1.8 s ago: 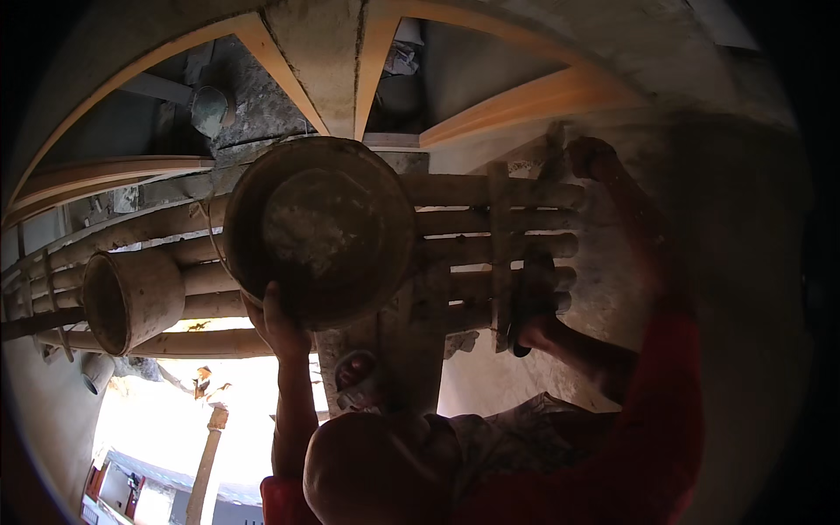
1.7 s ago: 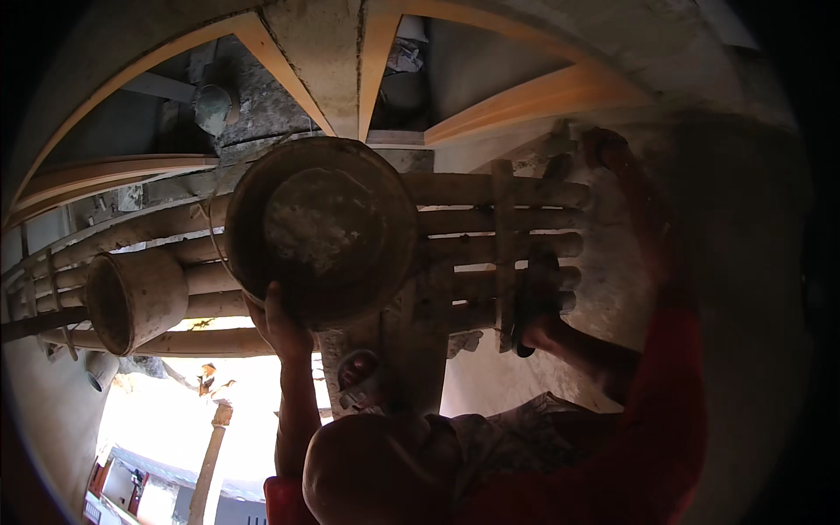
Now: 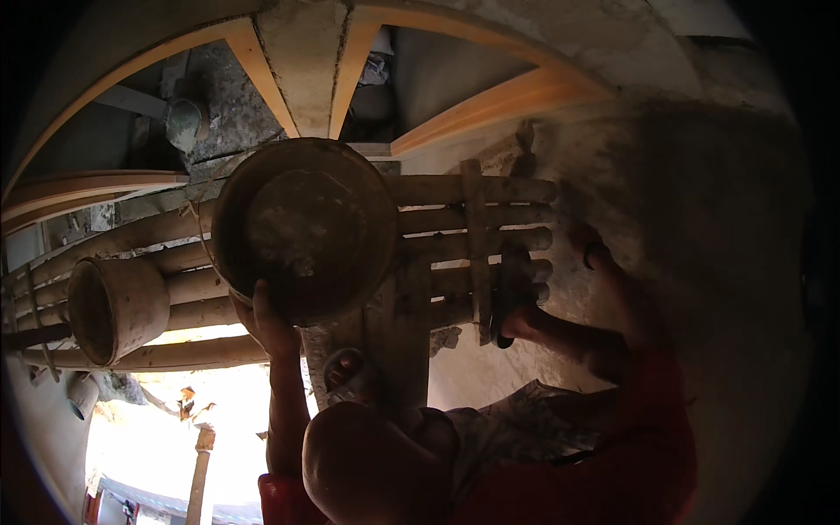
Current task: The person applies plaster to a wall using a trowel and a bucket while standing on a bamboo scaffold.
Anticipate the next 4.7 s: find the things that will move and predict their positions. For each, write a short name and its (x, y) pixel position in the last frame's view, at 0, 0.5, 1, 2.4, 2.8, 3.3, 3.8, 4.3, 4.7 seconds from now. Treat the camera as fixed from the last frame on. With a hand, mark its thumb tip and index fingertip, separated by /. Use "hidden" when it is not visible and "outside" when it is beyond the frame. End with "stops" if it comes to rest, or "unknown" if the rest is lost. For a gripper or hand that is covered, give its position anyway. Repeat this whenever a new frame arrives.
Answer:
plaster-coated bucket with wire handle: (304, 231) (304, 229) (305, 219) (313, 214) (320, 216) (351, 233) (368, 235) (412, 262) (407, 269)
plastering trowel: (568, 206) (565, 209) (326, 192) (320, 262) (314, 186) (360, 204) (378, 271) (412, 223) (410, 229)
left hand: (259, 282)/(242, 263) (272, 277)/(251, 254) (291, 284)/(285, 257) (295, 272)/(288, 254) (301, 278)/(287, 253) (318, 291)/(306, 259) (340, 294)/(325, 262) (372, 319)/(360, 279) (370, 324)/(357, 285)
right hand: (569, 237)/(568, 227) (549, 240)/(553, 237) (371, 205)/(346, 189) (364, 268)/(367, 261) (372, 223)/(377, 214) (429, 234)/(426, 220) (431, 291)/(430, 276) (451, 248)/(451, 235) (453, 266)/(453, 252)

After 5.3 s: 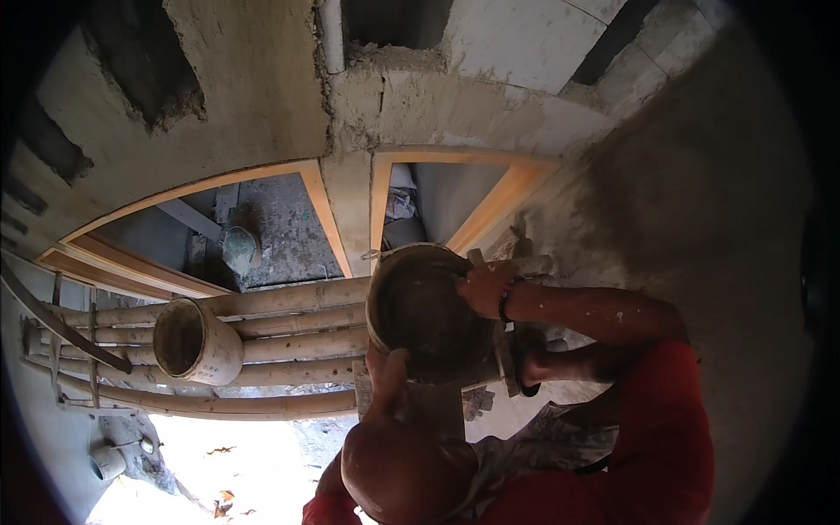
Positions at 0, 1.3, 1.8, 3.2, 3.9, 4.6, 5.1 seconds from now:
plaster-coated bucket with wire handle: (430, 314) (430, 306) (445, 243) (457, 222) (477, 225) stops
plastering trowel: (441, 276) (452, 291) (478, 225) (567, 59) (490, 235) (580, 71) (493, 255)
left hand: (404, 353)/(392, 328) (398, 340)/(392, 314) (400, 268)/(398, 238) (427, 259)/(412, 230) (446, 261)/(432, 231) (447, 263)/(436, 236) (451, 258)/(437, 228)
right hand: (471, 298)/(473, 293) (495, 304)/(487, 285) (528, 238)/(519, 222) (624, 82)/(610, 59) (554, 238)/(541, 217) (645, 98)/(631, 78) (538, 255)/(518, 239)

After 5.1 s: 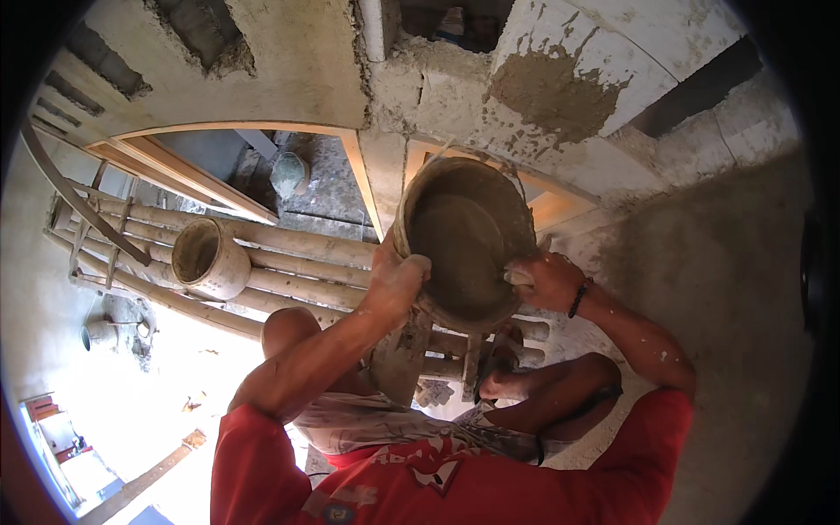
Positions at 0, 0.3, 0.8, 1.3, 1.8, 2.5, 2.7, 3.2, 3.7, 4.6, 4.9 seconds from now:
plaster-coated bucket with wire handle: (465, 244) (462, 239) (456, 243) (460, 251) (459, 241) (455, 238) (465, 243) (488, 241) (487, 236) (477, 246) (466, 248)
plastering trowel: (483, 272) (477, 240) (640, 41) (507, 211) (465, 249) (678, 17) (562, 185) (501, 270) (566, 204) (500, 250) (470, 261)
left hand: (425, 266)/(428, 233) (420, 262)/(421, 228) (415, 267)/(417, 235) (418, 272)/(420, 235) (413, 262)/(417, 230) (409, 265)/(410, 231) (421, 264)/(425, 228) (444, 261)/(447, 225) (442, 255)/(443, 219) (438, 266)/(439, 224) (420, 268)/(420, 240)
right hand: (525, 288)/(514, 266) (549, 271)/(540, 240) (688, 97)/(681, 72) (565, 252)/(556, 225) (536, 273)/(525, 245) (748, 92)/(734, 63) (643, 227)/(638, 190) (543, 288)/(529, 266) (655, 231)/(647, 203) (546, 275)/(536, 254) (522, 282)/(512, 259)

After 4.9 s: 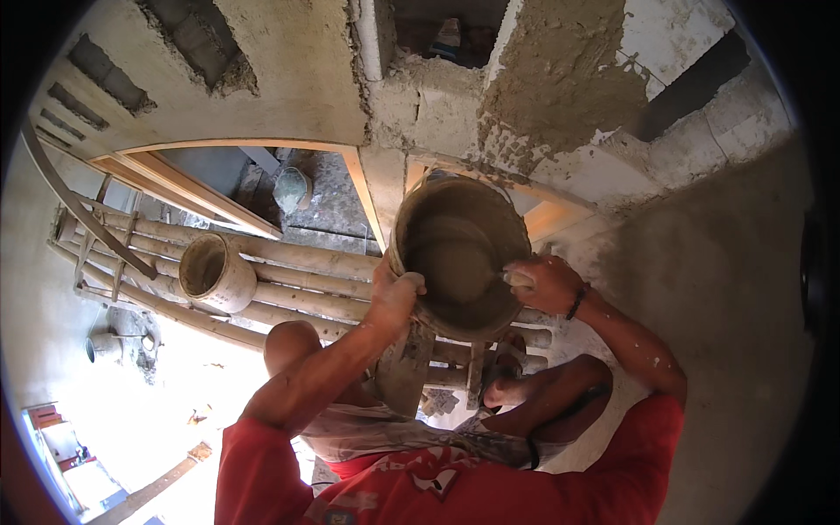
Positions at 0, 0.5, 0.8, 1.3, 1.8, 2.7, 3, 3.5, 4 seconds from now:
plaster-coated bucket with wire handle: (462, 259) (432, 247) (423, 252) (421, 250) (399, 248) (403, 251) (387, 248) (366, 250) (384, 246)
plastering trowel: (467, 272) (482, 217) (526, 175) (448, 270) (417, 236) (439, 262) (401, 258) (404, 136) (404, 214)
left hand: (418, 279)/(418, 252) (402, 276)/(397, 251) (397, 279)/(388, 252) (393, 278)/(384, 247) (374, 276)/(364, 250) (378, 277)/(367, 245) (361, 276)/(353, 254) (346, 276)/(333, 253) (358, 274)/(344, 248)
right hand: (518, 290)/(508, 268) (557, 222)/(547, 200) (586, 197)/(576, 167) (478, 282)/(466, 263) (496, 239)/(480, 216) (467, 271)/(457, 257) (450, 271)/(439, 250) (453, 148)/(447, 127) (466, 213)/(455, 205)

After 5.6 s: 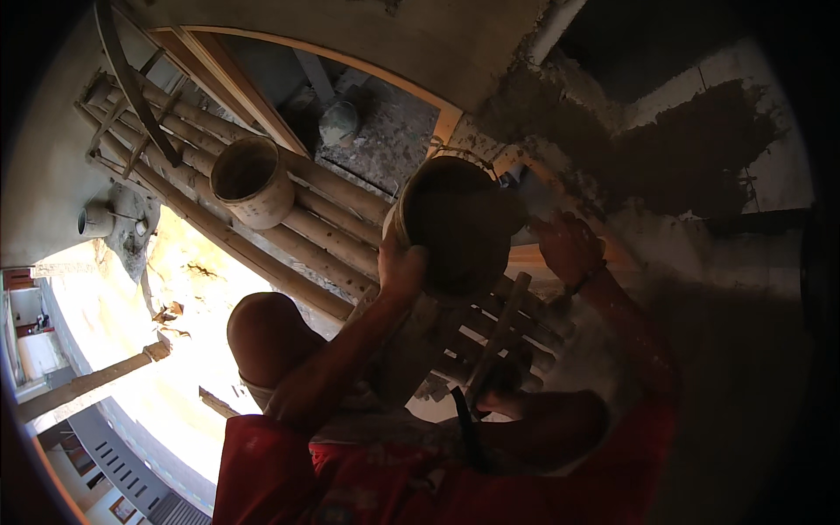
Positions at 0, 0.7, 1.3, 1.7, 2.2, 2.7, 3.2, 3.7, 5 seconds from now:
plaster-coated bucket with wire handle: (454, 227) (460, 228) (445, 232) (466, 237) (470, 234) (455, 232) (471, 234) (497, 239) (487, 237)
plastering trowel: (493, 213) (469, 248) (580, 144) (509, 227) (485, 260) (510, 215) (538, 209) (500, 262) (509, 242)
left hand: (415, 248)/(407, 217) (426, 249)/(420, 219) (412, 249)/(404, 218) (425, 253)/(419, 221) (433, 251)/(428, 218) (420, 250)/(413, 221) (430, 252)/(425, 221) (457, 256)/(456, 218) (456, 257)/(451, 225)
right hand: (547, 238)/(542, 223) (524, 276)/(520, 250) (619, 188)/(618, 166) (558, 254)/(549, 239) (511, 283)/(508, 261) (578, 244)/(571, 218) (593, 240)/(590, 216) (526, 286)/(519, 267) (542, 275)/(539, 260)

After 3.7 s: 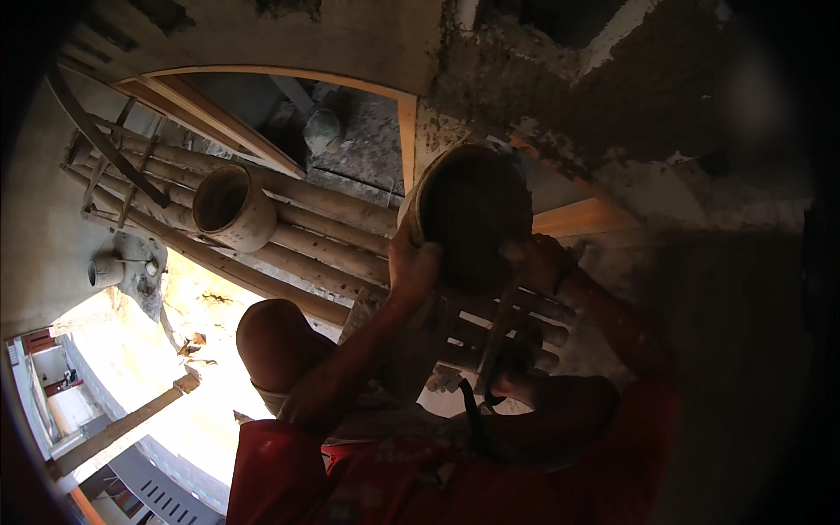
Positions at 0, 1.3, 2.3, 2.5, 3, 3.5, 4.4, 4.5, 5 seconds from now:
plaster-coated bucket with wire handle: (471, 220) (462, 220) (422, 223) (438, 221) (500, 238) (513, 233) (510, 238) (511, 242) (525, 240)
plastering trowel: (486, 243) (491, 221) (529, 101) (541, 136) (522, 232) (524, 246) (563, 233) (549, 229) (521, 253)
left hand: (431, 245)/(425, 207) (432, 246)/(423, 214) (390, 247)/(377, 219) (405, 248)/(391, 218) (464, 255)/(457, 221) (475, 256)/(474, 230) (468, 256)/(465, 228) (476, 258)/(475, 230) (488, 257)/(490, 228)
right hand: (517, 264)/(507, 244) (532, 250)/(527, 234) (580, 129)/(575, 110) (601, 172)/(593, 140) (547, 267)/(543, 249) (566, 282)/(566, 259) (600, 263)/(597, 239) (582, 266)/(578, 245) (558, 290)/(557, 266)

